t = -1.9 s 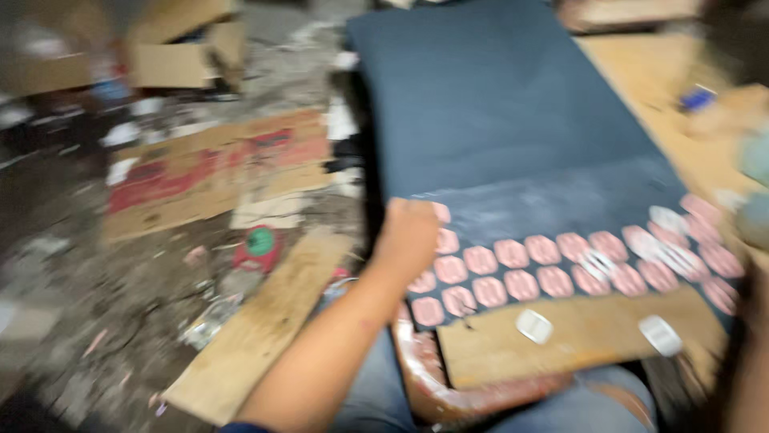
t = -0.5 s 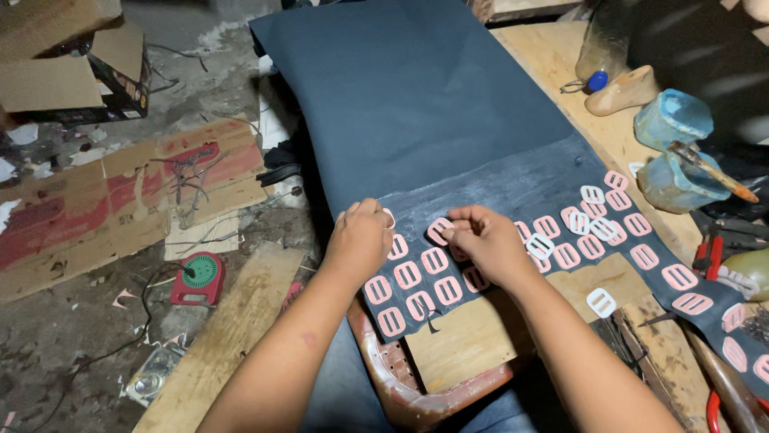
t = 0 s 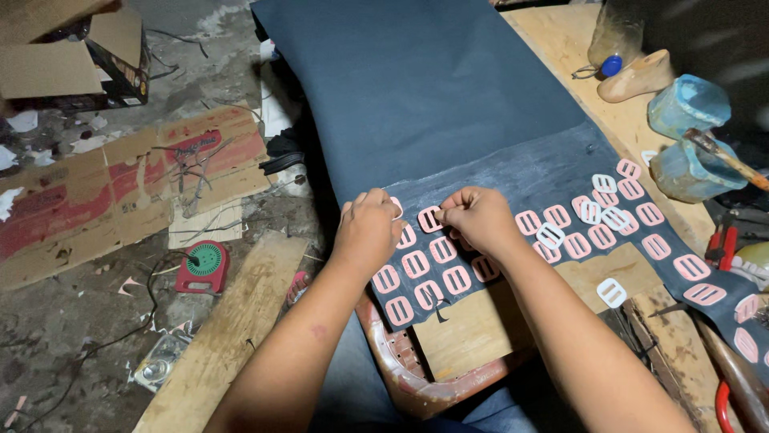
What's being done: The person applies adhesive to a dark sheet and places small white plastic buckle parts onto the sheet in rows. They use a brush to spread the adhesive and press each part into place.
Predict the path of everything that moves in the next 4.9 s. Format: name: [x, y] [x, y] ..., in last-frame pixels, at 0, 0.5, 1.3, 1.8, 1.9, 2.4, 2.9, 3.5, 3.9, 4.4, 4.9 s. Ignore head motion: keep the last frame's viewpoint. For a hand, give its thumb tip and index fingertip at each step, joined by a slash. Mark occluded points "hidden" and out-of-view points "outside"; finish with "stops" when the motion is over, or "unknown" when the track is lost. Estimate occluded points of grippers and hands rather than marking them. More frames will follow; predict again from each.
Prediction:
left hand: [402, 225]/[399, 217] [403, 226]/[399, 218] [403, 225]/[400, 217] [403, 226]/[401, 216] [402, 226]/[403, 216] [401, 228]/[421, 214] [403, 229]/[424, 213] [427, 240]/[419, 219] stops
right hand: [441, 213]/[443, 213] [440, 217]/[443, 217] [440, 219]/[442, 219] [440, 217]/[441, 218] [440, 218]/[441, 219] [439, 217]/[442, 217] [440, 218]/[446, 215] [447, 226]/[442, 220] [447, 221]/[443, 218] [445, 226]/[441, 220] [462, 228]/[455, 217]

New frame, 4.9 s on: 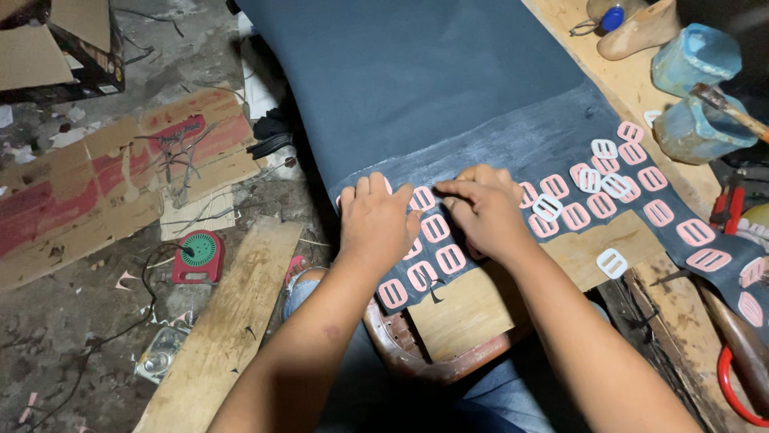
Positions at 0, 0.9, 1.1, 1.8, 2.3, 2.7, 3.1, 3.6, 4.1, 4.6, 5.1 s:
pink and white plastic buckle: [612, 263] [578, 235] [490, 194] [407, 173] [410, 175] [408, 175] stops
pink and white plastic buckle: [547, 207] [547, 207] [547, 207] [547, 207] [547, 207] [547, 207] [547, 207] [547, 207] [547, 207] [549, 208] [467, 208]
left hand: [417, 216]/[411, 194] [387, 199]/[383, 166] [381, 194]/[379, 170] [377, 200]/[387, 176] [380, 200]/[390, 175] [379, 200]/[391, 175] [376, 198]/[397, 175] [382, 202]/[399, 175] [397, 197]/[400, 192] [404, 179]/[402, 176] [449, 197]/[449, 195]
right hand: [455, 202]/[447, 190] [575, 241]/[572, 226] [490, 203]/[494, 194] [415, 158]/[412, 163] [422, 159]/[416, 164] [421, 160]/[415, 164] [413, 160]/[413, 161] [419, 179]/[413, 173] [587, 220]/[588, 215] [539, 216]/[550, 198] [483, 220]/[476, 206]

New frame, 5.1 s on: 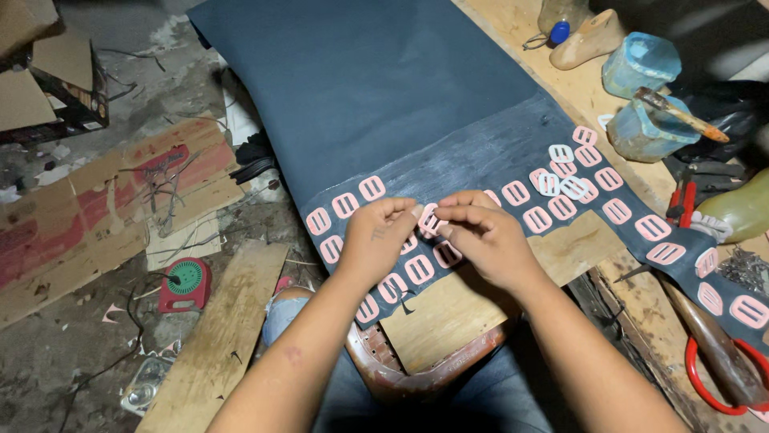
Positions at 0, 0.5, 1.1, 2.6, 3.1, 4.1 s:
pink and white plastic buckle: [430, 220] [417, 212] [417, 196] stops
pink and white plastic buckle: [548, 184] [548, 184] [548, 184] [548, 184] [548, 184] [507, 176]
pink and white plastic buckle: [573, 188] [573, 188] [573, 188] [573, 188] [573, 188] [509, 195]
left hand: [415, 210]/[415, 208] [405, 200]/[411, 192] [391, 220]/[396, 206] [389, 223]/[403, 198] [394, 226]/[411, 203] [397, 211]/[411, 186]
right hand: [448, 230]/[441, 217] [429, 204]/[433, 202] [431, 194]/[438, 189] [430, 201]/[438, 197] [425, 201]/[430, 202] [514, 177]/[512, 177]

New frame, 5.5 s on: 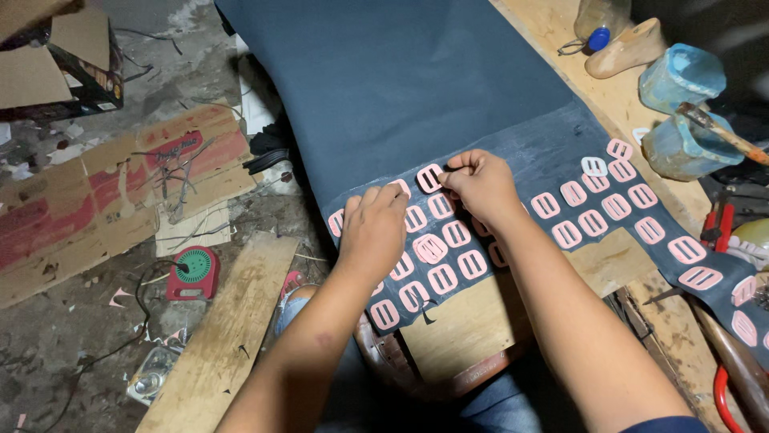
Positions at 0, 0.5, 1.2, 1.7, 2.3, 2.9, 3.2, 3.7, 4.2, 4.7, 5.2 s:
pink and white plastic buckle: [430, 248] [430, 248] [430, 248] [430, 248] [430, 248] [474, 225] [488, 204] [469, 194] stops
left hand: [402, 213]/[407, 195] [399, 216]/[406, 197] [398, 217]/[407, 201] [403, 216]/[421, 188] [409, 216]/[424, 185] [427, 207]/[425, 199] [440, 209]/[438, 188] [438, 216]/[440, 196] stops
right hand: [443, 175]/[448, 169] [437, 178]/[451, 174] [438, 178]/[451, 172] [439, 180]/[453, 173] [438, 183]/[452, 178] [479, 228]/[486, 228] [500, 203]/[500, 196] [483, 189]/[481, 191] stops

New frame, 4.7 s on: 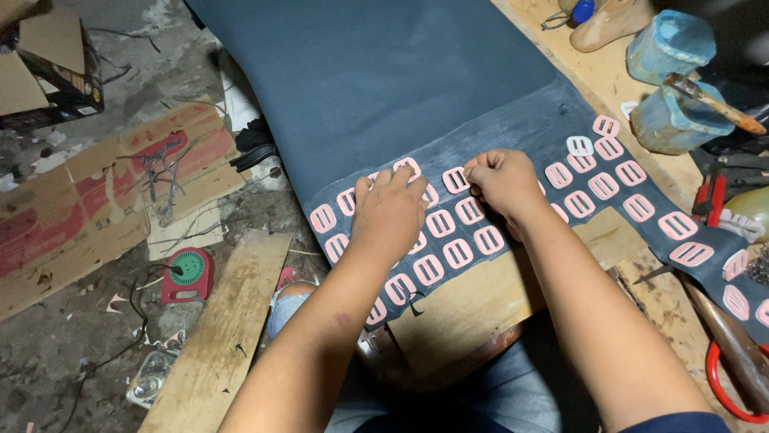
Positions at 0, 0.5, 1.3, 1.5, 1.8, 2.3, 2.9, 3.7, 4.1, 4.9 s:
left hand: [425, 207]/[424, 185] [426, 206]/[425, 185] [413, 210]/[444, 181] [413, 209]/[444, 179] [414, 206]/[439, 169] [399, 215]/[390, 178] [385, 315]/[378, 281] [377, 300]/[372, 280] [430, 335]/[428, 313] [435, 334]/[429, 340]
right hand: [469, 172]/[465, 176] [464, 172]/[463, 178] [459, 174]/[461, 174] [454, 182]/[456, 177] [456, 246]/[461, 235] [409, 304]/[412, 287] [410, 300]/[416, 282] [525, 322]/[523, 310] [526, 336]/[528, 334] [559, 148]/[580, 143]

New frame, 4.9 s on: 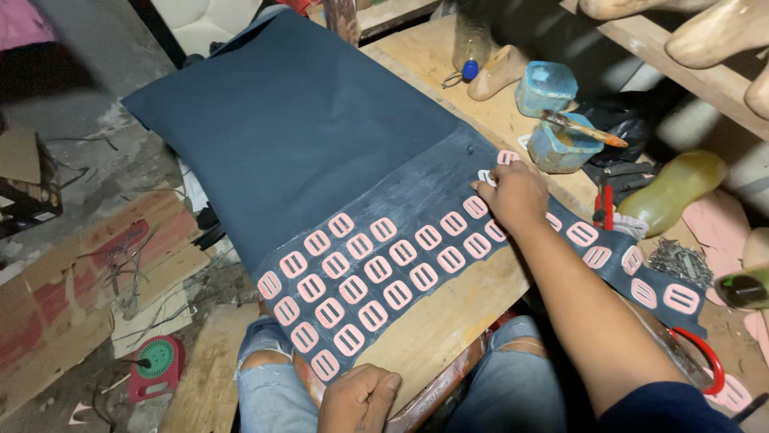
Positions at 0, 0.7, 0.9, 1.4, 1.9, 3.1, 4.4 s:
pink and white plastic buckle: [487, 178] [374, 203] [370, 209] stops
left hand: [394, 377]/[392, 385] [357, 255]/[351, 228] [360, 257]/[353, 230] [360, 258]/[354, 231] [360, 256]/[353, 228] [361, 237]/[365, 212] [358, 235]/[365, 213]
right hand: [477, 184]/[494, 176] [383, 203]/[388, 205] [379, 204]/[383, 208] [378, 203]/[384, 210] [377, 206]/[384, 213] [492, 160]/[497, 150] [504, 160]/[521, 159]

